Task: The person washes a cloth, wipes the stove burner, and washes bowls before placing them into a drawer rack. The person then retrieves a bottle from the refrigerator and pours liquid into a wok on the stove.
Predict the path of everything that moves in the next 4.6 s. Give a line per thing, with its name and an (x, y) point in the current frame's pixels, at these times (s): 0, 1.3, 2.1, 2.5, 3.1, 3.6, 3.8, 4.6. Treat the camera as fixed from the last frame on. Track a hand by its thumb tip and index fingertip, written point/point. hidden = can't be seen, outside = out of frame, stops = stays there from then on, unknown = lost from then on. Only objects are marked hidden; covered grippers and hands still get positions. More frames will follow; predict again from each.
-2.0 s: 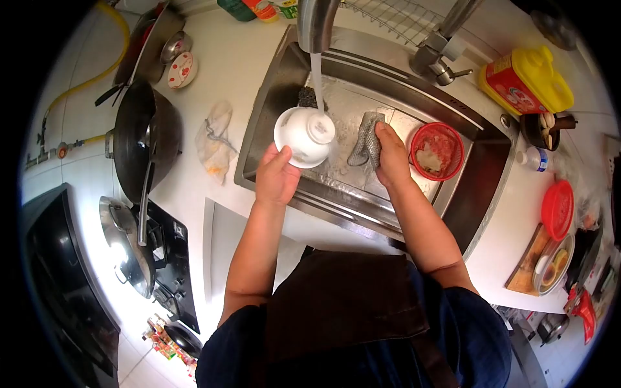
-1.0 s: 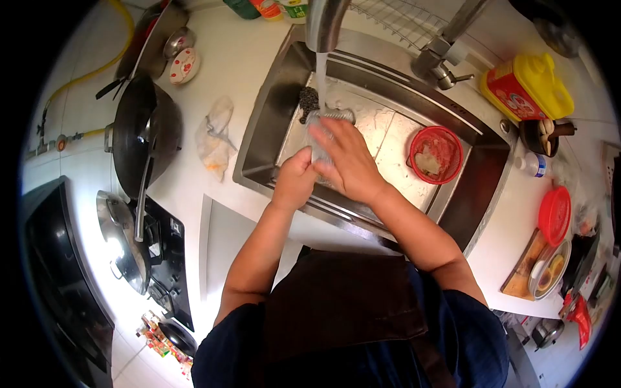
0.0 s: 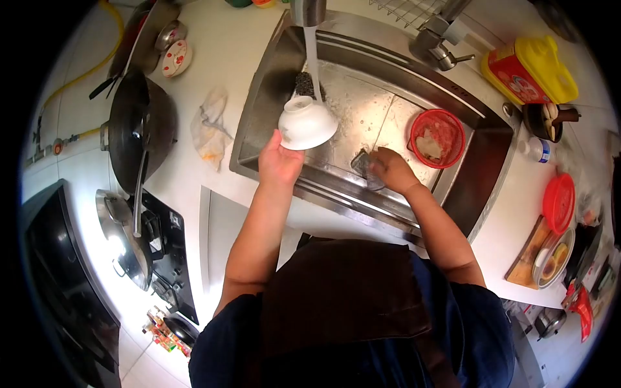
white ceramic bowl: (308, 123) (304, 160) (331, 170) (389, 201) (461, 350) (479, 331) (478, 326) (478, 291)
gray scouring cloth: (366, 167) (381, 169) stops
left hand: (275, 129)/(287, 119) (271, 176)/(285, 164) (302, 181)/(314, 165) (361, 198)/(370, 187) (442, 347)/(446, 341) (437, 330)/(430, 330) (438, 331)/(435, 327) (451, 326)/(449, 324)
right hand: (374, 161)/(371, 152) (437, 57)/(461, 52) (434, 155)/(423, 132) (385, 245)/(415, 227) (448, 354)/(463, 357) (471, 337)/(480, 337) (471, 332)/(479, 331) (483, 294)/(486, 287)

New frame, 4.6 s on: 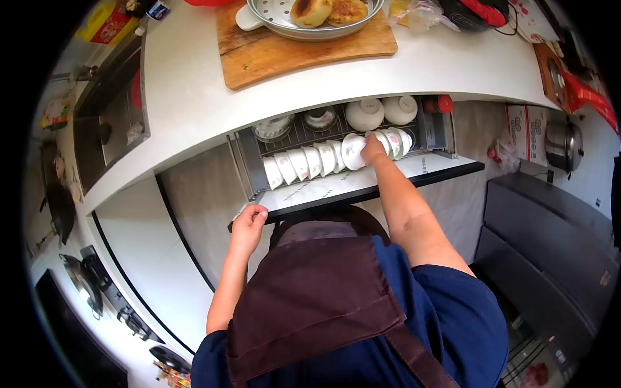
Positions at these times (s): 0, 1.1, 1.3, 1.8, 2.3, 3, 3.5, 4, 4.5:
pull-out dish rack drawer: (357, 177) (357, 177) (345, 182) (354, 170) (343, 109) stops
gray refrigerator door: (548, 223) (548, 223) (548, 223) (548, 223) (548, 223) (548, 223) (548, 223) (548, 223) (594, 267)
left hand: (263, 213)/(263, 213) (269, 233)/(273, 238) (275, 224)/(282, 229) (267, 213)/(272, 215) (333, 184)/(329, 171) (446, 221)/(443, 220) (508, 277)/(506, 272) (552, 289)/(552, 290) (558, 280)/(558, 278)
right hand: (365, 149)/(366, 139) (392, 145)/(393, 146) (425, 163)/(431, 148) (432, 164)/(451, 149) (444, 229)/(447, 229) (415, 306)/(416, 305) (479, 331)/(479, 325) (463, 318)/(460, 317) (455, 317)/(452, 316)

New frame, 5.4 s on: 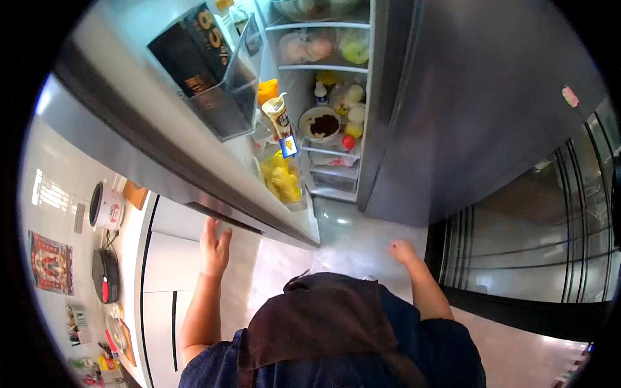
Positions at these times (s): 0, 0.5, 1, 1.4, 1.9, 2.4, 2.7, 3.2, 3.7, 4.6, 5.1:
gray refrigerator door: (184, 136) (178, 135) (170, 169) (158, 234) (161, 219) (185, 146) (199, 148) (196, 176) (250, 148) hidden hidden
white milk bottle with blue label: (320, 94) (320, 94) (320, 94) (319, 91) (317, 86) (345, 176) (387, 247) (408, 299) (362, 309) outside outside
small white bottle cap: (319, 85) (319, 85) (319, 85) hidden hidden hidden hidden hidden hidden outside outside
left hand: (223, 228)/(216, 214) (178, 205)/(176, 197) (177, 208)/(171, 203) (172, 221)/(165, 220) (173, 213)/(168, 210) (177, 200)/(175, 196) (196, 214)/(195, 214) (258, 270)/(247, 260) (271, 354)/(268, 345) outside outside
right hand: (386, 250)/(390, 252) (329, 208)/(338, 208) (330, 130)/(333, 122) (320, 84)/(320, 79) (321, 86)/(323, 85) (351, 176)/(354, 169) (389, 244)/(392, 238) (412, 303)/(416, 295) (360, 310)/(364, 301) outside outside

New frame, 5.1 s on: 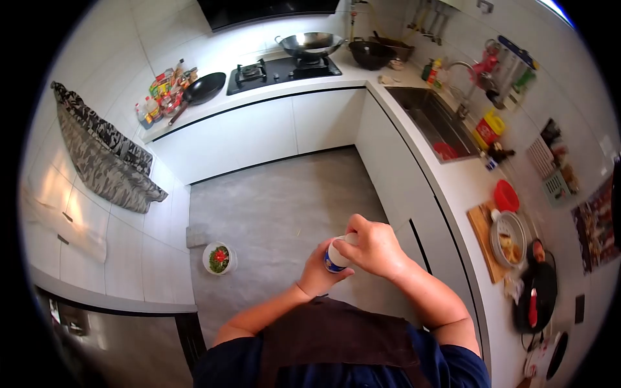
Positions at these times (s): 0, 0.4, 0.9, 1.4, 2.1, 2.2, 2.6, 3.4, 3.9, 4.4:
white milk bottle with blue label: (336, 257) (305, 146) (300, 76) (300, 63) (283, 44) (284, 44) (288, 43) stops
small white bottle cap: (351, 239) hidden hidden hidden (365, 65) (367, 65) (377, 66) (381, 67) (382, 68) (376, 67)
left hand: (352, 272)/(336, 240) (317, 167)/(309, 147) (306, 98)/(309, 87) (307, 66)/(302, 62) (286, 47)/(282, 44) (286, 46)/(282, 44) (289, 45)/(286, 43) (292, 46)/(289, 43) stops
right hand: (340, 242)/(356, 232) (308, 123)/(319, 123) (301, 59)/(301, 55) (326, 32)/(323, 28) (370, 68)/(370, 69) (373, 68)/(373, 68) (383, 69)/(383, 69) (387, 70)/(387, 70) (388, 71)/(388, 71) (381, 70)/(380, 72)

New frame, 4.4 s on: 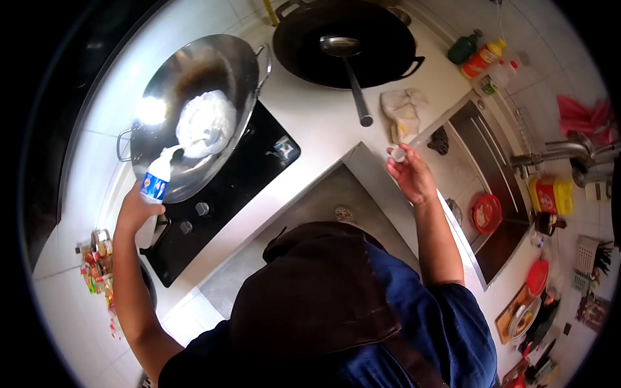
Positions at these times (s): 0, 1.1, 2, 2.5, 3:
white milk bottle with blue label: (153, 189) (147, 186) (139, 174) (132, 157) (120, 163)
small white bottle cap: (398, 155) (325, 139) (325, 139) (325, 139) hidden
left hand: (161, 209)/(153, 186) (153, 211)/(139, 187) (134, 186)/(133, 169) (139, 155)/(141, 146) (134, 162)/(129, 137)
right hand: (409, 153)/(402, 146) (346, 153)/(344, 138) (362, 172)/(359, 156) (347, 180)/(344, 166) (149, 176)/(136, 112)

